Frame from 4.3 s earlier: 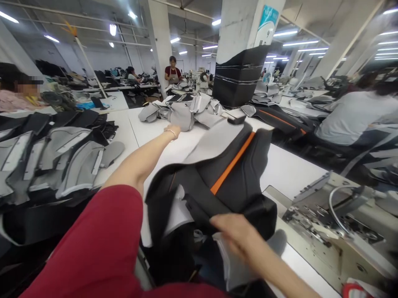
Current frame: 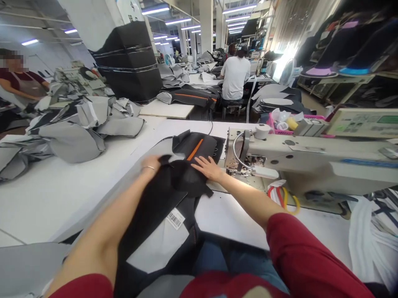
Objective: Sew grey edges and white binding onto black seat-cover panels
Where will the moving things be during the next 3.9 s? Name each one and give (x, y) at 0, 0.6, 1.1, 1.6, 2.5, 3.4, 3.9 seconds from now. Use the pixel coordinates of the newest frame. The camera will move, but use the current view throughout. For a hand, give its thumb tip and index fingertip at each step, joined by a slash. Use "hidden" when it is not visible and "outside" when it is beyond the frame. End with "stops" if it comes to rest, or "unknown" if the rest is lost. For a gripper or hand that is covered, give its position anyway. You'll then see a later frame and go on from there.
black seat-cover panel with orange stripe: (198, 153) (160, 233) (182, 229) (182, 240) (185, 241) (189, 235) (199, 245)
grey-backed side panel with white patch: (152, 219) (111, 208) (121, 226) (128, 220) (143, 198) (152, 196) (155, 205)
left hand: (156, 162)/(159, 159) (186, 166)/(186, 165) (184, 199)/(186, 190) (191, 201)/(197, 193) (201, 185)/(203, 182) (209, 187)/(209, 187) (214, 188)/(215, 187)
right hand: (205, 169)/(192, 165) (181, 211)/(172, 204) (218, 187)/(211, 182) (217, 176)/(208, 171) (194, 216)/(190, 205) (193, 216)/(190, 205) (202, 219)/(197, 209)

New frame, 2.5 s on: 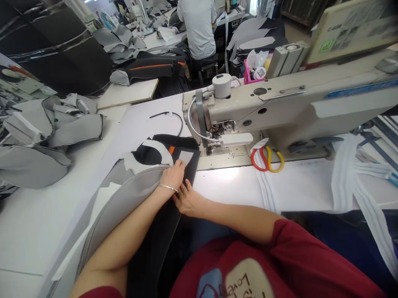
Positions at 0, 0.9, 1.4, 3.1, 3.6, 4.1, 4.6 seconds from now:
black seat-cover panel with orange stripe: (159, 240) (163, 233) (175, 239) (214, 236) (215, 242) (216, 245) (221, 209)
grey-backed side panel with white patch: (112, 207) (122, 201) (129, 208) (153, 214) (157, 209) (158, 202) (185, 173)
left hand: (180, 170)/(183, 165) (190, 168)/(193, 168) (196, 168)/(199, 166) (212, 158)/(211, 159) (211, 167)/(211, 170) (213, 163)/(212, 166) (213, 167)/(213, 168)
right hand: (179, 202)/(173, 193) (178, 203)/(174, 193) (187, 203)/(181, 195) (208, 191)/(201, 189) (209, 206)/(204, 205) (208, 198)/(207, 199) outside

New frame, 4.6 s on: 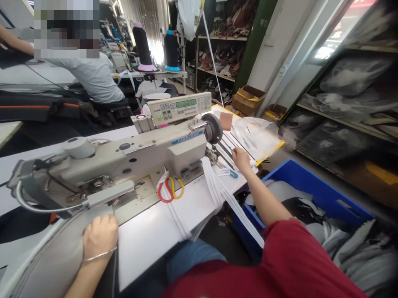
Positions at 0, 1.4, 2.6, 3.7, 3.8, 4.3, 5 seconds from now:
black seat-cover panel with orange stripe: (107, 281) outside outside outside outside outside outside
grey-backed side panel with white patch: (50, 261) outside outside outside outside outside outside
long white strip with black edge: (233, 149) (212, 173) (136, 242) (113, 265) (113, 265) (113, 263) (110, 267)
left hand: (110, 223)/(112, 223) (106, 224)/(107, 218) (110, 235)/(112, 222) (98, 229)/(105, 224) (98, 229)/(105, 224) (98, 230)/(106, 225) (103, 229)/(108, 225)
right hand: (233, 152)/(232, 153) (188, 186)/(187, 173) (130, 228)/(131, 230) (110, 241)/(107, 239) (110, 241)/(107, 239) (109, 240)/(105, 237) (107, 242)/(104, 240)

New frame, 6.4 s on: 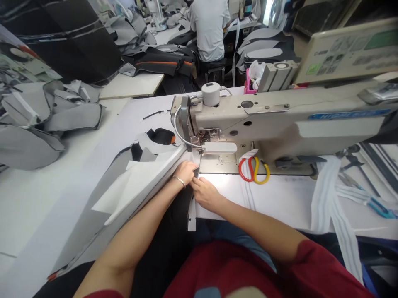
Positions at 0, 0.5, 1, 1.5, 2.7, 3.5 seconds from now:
black seat-cover panel with orange stripe: (163, 247) (176, 240) (181, 237) (165, 253) (173, 260) (180, 237)
grey-backed side panel with white patch: (134, 190) (140, 194) (143, 183) (147, 180) (155, 183) (155, 180)
long white strip with black edge: (193, 205) (197, 204) (202, 190) (198, 197) hidden hidden
left hand: (190, 172)/(198, 169) (196, 171)/(201, 169) (198, 159)/(201, 161) (180, 181)/(187, 175) (191, 185)/(197, 185) (195, 178)/(200, 179)
right hand: (193, 192)/(194, 192) (196, 188)/(199, 196) (200, 173)/(201, 179) (195, 180)/(195, 181) (191, 221)/(189, 219) (194, 206)/(188, 202)

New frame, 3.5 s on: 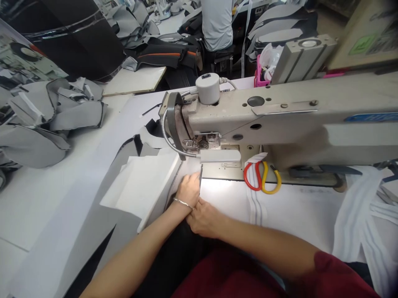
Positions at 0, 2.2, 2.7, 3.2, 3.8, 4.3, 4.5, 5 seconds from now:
black seat-cover panel with orange stripe: (174, 252) (162, 277) (166, 277) (167, 275) (169, 273) (173, 263) (174, 261) (175, 257)
left hand: (194, 184)/(199, 185) (194, 171)/(195, 165) (189, 179)/(192, 181) (194, 181)/(196, 179) (198, 186)/(198, 181) unknown
right hand: (191, 217)/(185, 211) (188, 166)/(188, 164) (197, 160)/(200, 160) (197, 158)/(198, 161) (198, 157)/(199, 163) (201, 161)/(200, 162) (201, 166)/(200, 164) (203, 166)/(201, 163)

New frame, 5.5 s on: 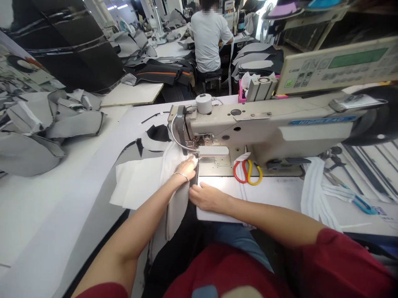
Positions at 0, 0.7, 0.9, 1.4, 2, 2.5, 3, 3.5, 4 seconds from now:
black seat-cover panel with orange stripe: (176, 248) (175, 251) (174, 251) (176, 249) (175, 251) (175, 253) (174, 252) (174, 248) (183, 241)
left hand: (191, 170)/(195, 167) (193, 172)/(194, 171) (198, 177)/(195, 173) (194, 176)/(193, 175) (192, 176)/(194, 173) (195, 186)/(193, 175) (192, 181)/(195, 172) stops
right hand: (195, 194)/(194, 194) (190, 209)/(189, 208) (188, 207)/(187, 205) (190, 205)/(190, 206) (193, 200)/(193, 201) (192, 202)/(194, 204) (194, 205)/(195, 199) (194, 202)/(194, 202) (194, 199)/(194, 199)

